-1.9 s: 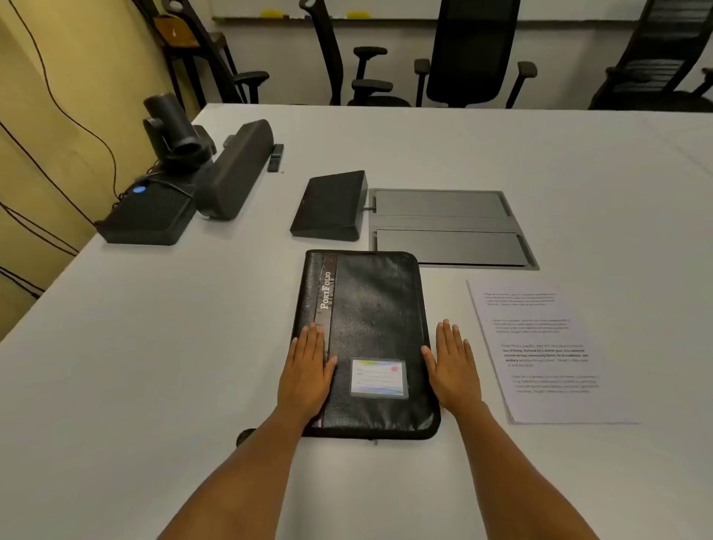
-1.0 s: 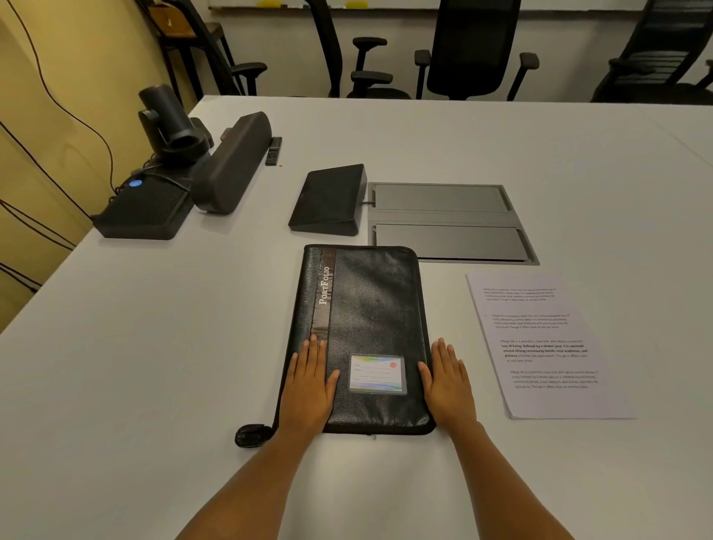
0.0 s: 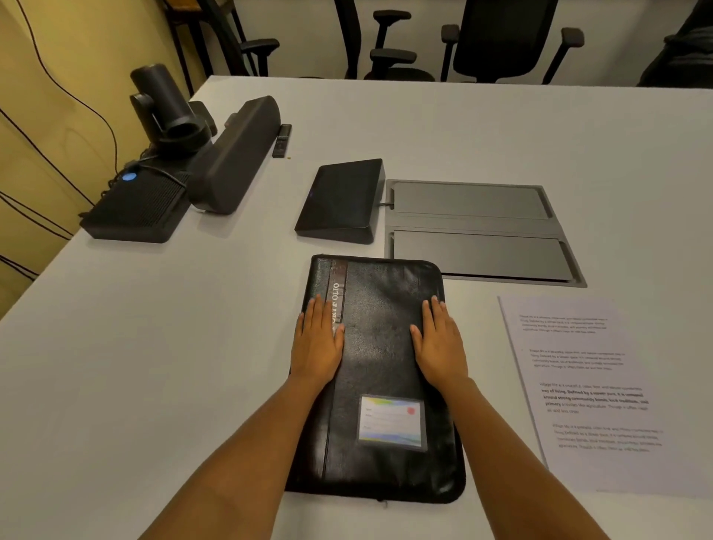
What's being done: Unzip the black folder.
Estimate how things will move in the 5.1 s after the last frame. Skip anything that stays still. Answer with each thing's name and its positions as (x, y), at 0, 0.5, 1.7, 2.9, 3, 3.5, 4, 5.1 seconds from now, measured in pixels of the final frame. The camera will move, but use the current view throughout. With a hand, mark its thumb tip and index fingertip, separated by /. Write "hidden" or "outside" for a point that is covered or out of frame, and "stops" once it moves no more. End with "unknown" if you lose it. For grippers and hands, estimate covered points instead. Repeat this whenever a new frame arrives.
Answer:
black zippered portfolio folder: (375, 365) (375, 360) (379, 410) (382, 408) (380, 408) (381, 409) (384, 408) (378, 410)
left hand: (338, 321)/(323, 294) (336, 268)/(319, 249) (327, 310)/(308, 293) (327, 313)/(312, 298) (326, 313)/(312, 298) (326, 314)/(320, 298) (328, 315)/(321, 296) (382, 338)/(359, 313)
right hand: (414, 323)/(429, 297) (406, 271)/(417, 254) (339, 292)/(327, 291) (339, 289)/(332, 294) (352, 289)/(345, 293) (351, 294)/(346, 297) (409, 294)/(402, 297) (443, 301)/(436, 302)

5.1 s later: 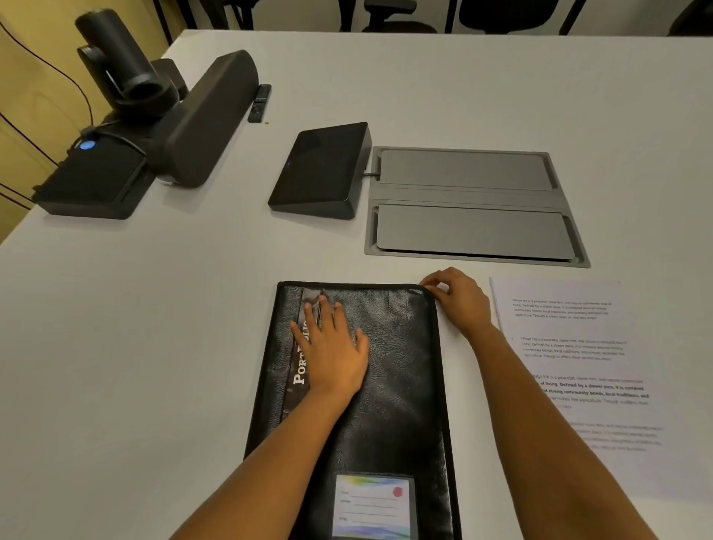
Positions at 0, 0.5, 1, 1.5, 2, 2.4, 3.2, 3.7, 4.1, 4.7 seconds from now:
left hand: (358, 325)/(335, 297) (370, 325)/(349, 294) (371, 324)/(350, 292) (443, 340)/(407, 296) (444, 342)/(413, 298) (443, 334)/(422, 293) (452, 314)/(433, 274) (444, 298)/(428, 281) (435, 287)/(427, 282) (429, 273)/(417, 265)
right hand: (428, 284)/(421, 285) (415, 278)/(407, 282) (434, 289)/(427, 287) (432, 280)/(424, 283) (442, 290)/(432, 288) (436, 284)/(429, 287) (449, 294)/(440, 291) (440, 280)/(434, 279) (432, 274)/(428, 274) (439, 279)/(439, 269)

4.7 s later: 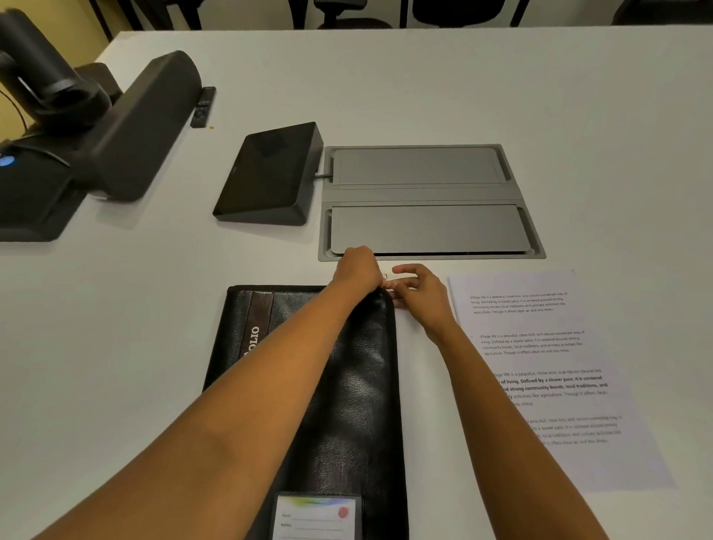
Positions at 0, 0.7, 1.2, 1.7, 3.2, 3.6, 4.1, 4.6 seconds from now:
black zippered portfolio folder: (301, 414) (311, 409) (303, 406) (306, 406) (298, 425) (296, 427) (297, 432) (298, 435)
left hand: (384, 277)/(372, 269) (300, 271)/(297, 274) (377, 263)/(378, 265) (377, 276)/(378, 265) (366, 368)/(354, 332) (365, 367)/(355, 331) (380, 437)/(364, 390) (382, 463)/(364, 417)
right hand: (395, 281)/(395, 271) (391, 292)/(400, 294) (383, 283)/(387, 278) (373, 276)/(376, 270) (410, 335)/(402, 332) (417, 375)/(409, 369) (412, 371)/(416, 365) (409, 363)/(402, 359)

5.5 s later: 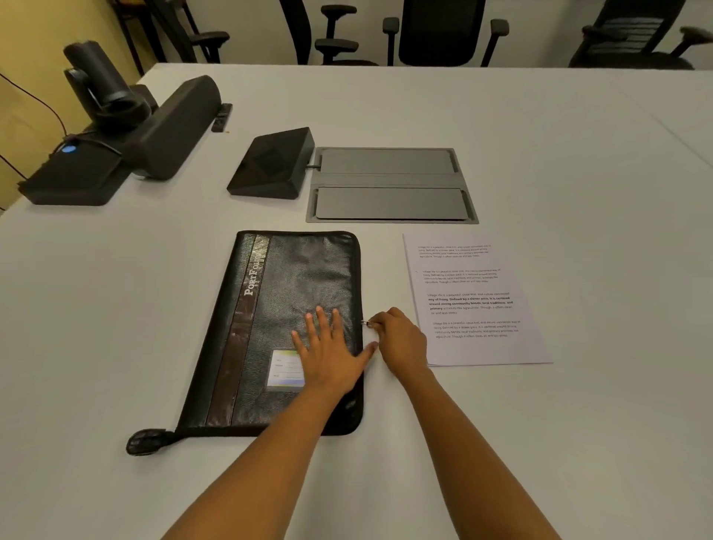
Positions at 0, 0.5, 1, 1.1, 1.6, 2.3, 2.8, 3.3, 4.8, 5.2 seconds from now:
left hand: (370, 340)/(331, 306) (361, 325)/(329, 296) (364, 326)/(331, 297) (365, 334)/(336, 302) (352, 394)/(346, 357) (346, 404)/(326, 405) (337, 412)/(341, 421) (329, 414)/(330, 415) (281, 405)/(282, 370) (283, 407)/(283, 373)
right hand: (378, 320)/(372, 317) (378, 301)/(374, 301) (380, 365)/(375, 362) (381, 363)/(376, 362) (377, 375)/(374, 374) (347, 419)/(349, 412) (347, 434)/(342, 429) (352, 393)/(362, 392) (368, 409)/(365, 412) (305, 424)/(309, 427)

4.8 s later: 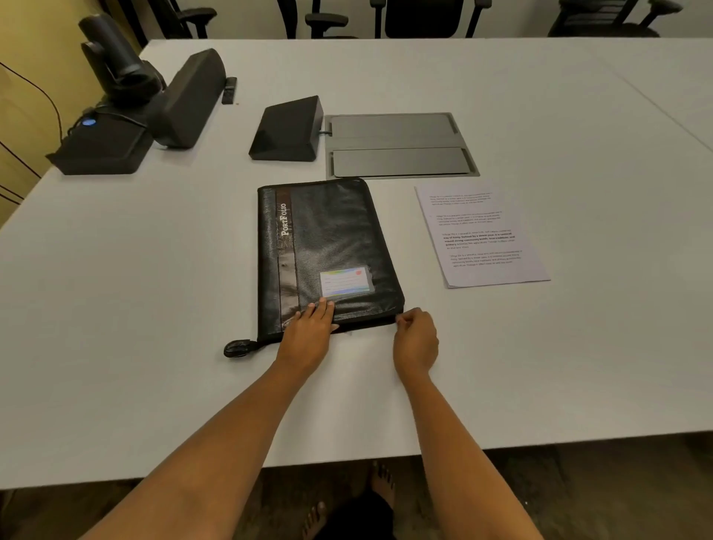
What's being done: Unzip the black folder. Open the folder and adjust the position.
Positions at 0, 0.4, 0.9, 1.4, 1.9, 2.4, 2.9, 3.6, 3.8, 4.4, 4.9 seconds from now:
left hand: (333, 322)/(328, 296) (335, 323)/(330, 298) (352, 323)/(352, 341) (343, 332)/(345, 335) (283, 340)/(284, 340) (252, 342)/(252, 342) (225, 349)/(226, 350) (251, 324)/(245, 306) (274, 324)/(265, 301) (303, 284)/(287, 261) (318, 265)/(296, 251)
right hand: (405, 319)/(402, 323) (356, 332)/(358, 336) (349, 342)/(351, 334) (385, 307)/(376, 323) (391, 310)/(396, 314) (389, 314)/(394, 324) (386, 318)/(389, 327) (383, 317)/(393, 313) (383, 313)/(396, 305) (381, 271)/(389, 270) (379, 244)/(383, 249)

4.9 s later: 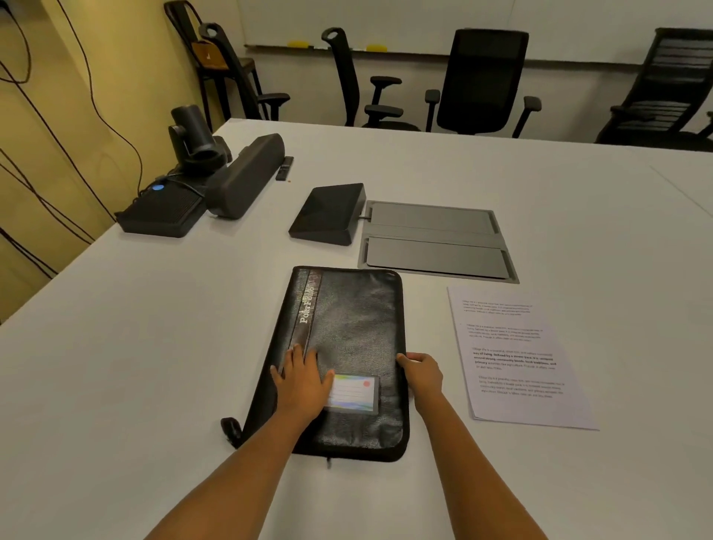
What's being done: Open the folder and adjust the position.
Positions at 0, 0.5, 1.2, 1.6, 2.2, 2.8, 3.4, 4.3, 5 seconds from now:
black zippered portfolio folder: (338, 355) (327, 348) (278, 358) (249, 357) (258, 349) (259, 351) (263, 352) (286, 326) (282, 331)
left hand: (332, 367)/(312, 345) (355, 288)/(337, 292) (253, 257)/(245, 224) (210, 267)/(187, 222) (213, 317)/(204, 291) (190, 325)/(177, 308) (177, 311)/(155, 300) (216, 361)/(191, 346) (177, 330)/(191, 340)
right hand: (400, 354)/(405, 356) (371, 290)/(356, 297) (291, 310)/(291, 299) (348, 346)/(349, 340) (366, 358)/(386, 338) (379, 347)/(391, 331) (387, 329)/(407, 330) (424, 361)/(413, 366) (394, 391)/(417, 399)

